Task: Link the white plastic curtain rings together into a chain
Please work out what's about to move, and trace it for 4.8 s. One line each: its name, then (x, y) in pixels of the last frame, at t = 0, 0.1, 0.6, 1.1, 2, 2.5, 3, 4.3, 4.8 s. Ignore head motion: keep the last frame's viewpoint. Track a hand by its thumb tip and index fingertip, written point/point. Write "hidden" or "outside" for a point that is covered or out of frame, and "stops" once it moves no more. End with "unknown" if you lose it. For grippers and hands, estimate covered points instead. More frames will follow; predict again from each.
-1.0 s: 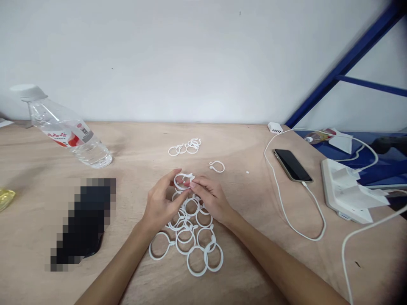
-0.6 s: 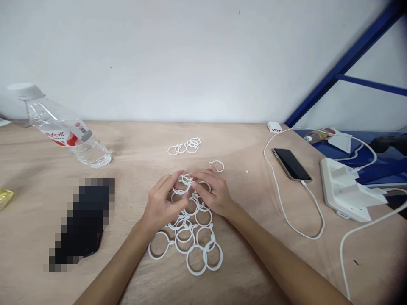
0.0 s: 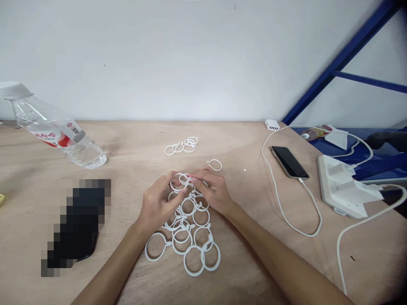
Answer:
white plastic curtain ring: (215, 165) (215, 165) (215, 165) (215, 165) (184, 179) (183, 181) (183, 182) (186, 187) (186, 187)
white plastic curtain ring: (170, 150) (170, 150) (170, 150) (170, 150) (170, 150) (170, 150) (170, 150) (172, 150) (174, 167)
white plastic curtain ring: (178, 147) (178, 147) (178, 147) (178, 147) (178, 147) (178, 147) (178, 147) (179, 147) (182, 163)
left hand: (184, 189)/(181, 174) (183, 188)/(181, 175) (181, 188)/(180, 175) (187, 191)/(187, 175) (188, 190)/(179, 171) (186, 189)/(182, 177) (187, 189)/(184, 180) (181, 150)/(176, 138) (180, 170)/(183, 156)
right hand: (192, 179)/(185, 179) (191, 178)/(185, 180) (191, 178)/(186, 182) (213, 169)/(209, 164) (189, 181)/(189, 189) (191, 177)/(187, 175) (191, 177)/(189, 180) (192, 175)/(184, 169) (196, 173)/(188, 166)

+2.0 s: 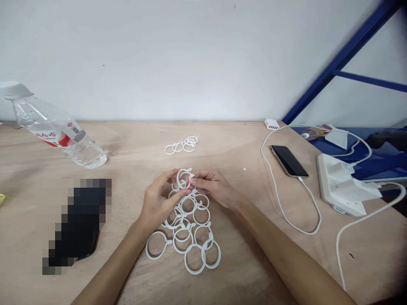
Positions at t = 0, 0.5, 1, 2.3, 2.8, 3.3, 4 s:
white plastic curtain ring: (184, 178) (183, 180) (183, 181) (186, 186) (186, 186) (186, 186) hidden
white plastic curtain ring: (170, 149) (170, 149) (170, 149) (172, 150) (174, 166) (174, 173) (189, 184)
white plastic curtain ring: (178, 147) (178, 147) (178, 147) (179, 146) (182, 162) stops
left hand: (188, 189)/(179, 170) (186, 188)/(182, 176) (187, 188)/(184, 179) (181, 149)/(176, 138) (180, 170)/(183, 155) (175, 179)/(175, 164) (184, 184)/(191, 168)
right hand: (189, 180)/(190, 188) (191, 176)/(187, 174) (191, 176)/(189, 180) (192, 174)/(184, 169) (196, 172)/(188, 166) (195, 173)/(188, 165) (194, 173)/(187, 171)

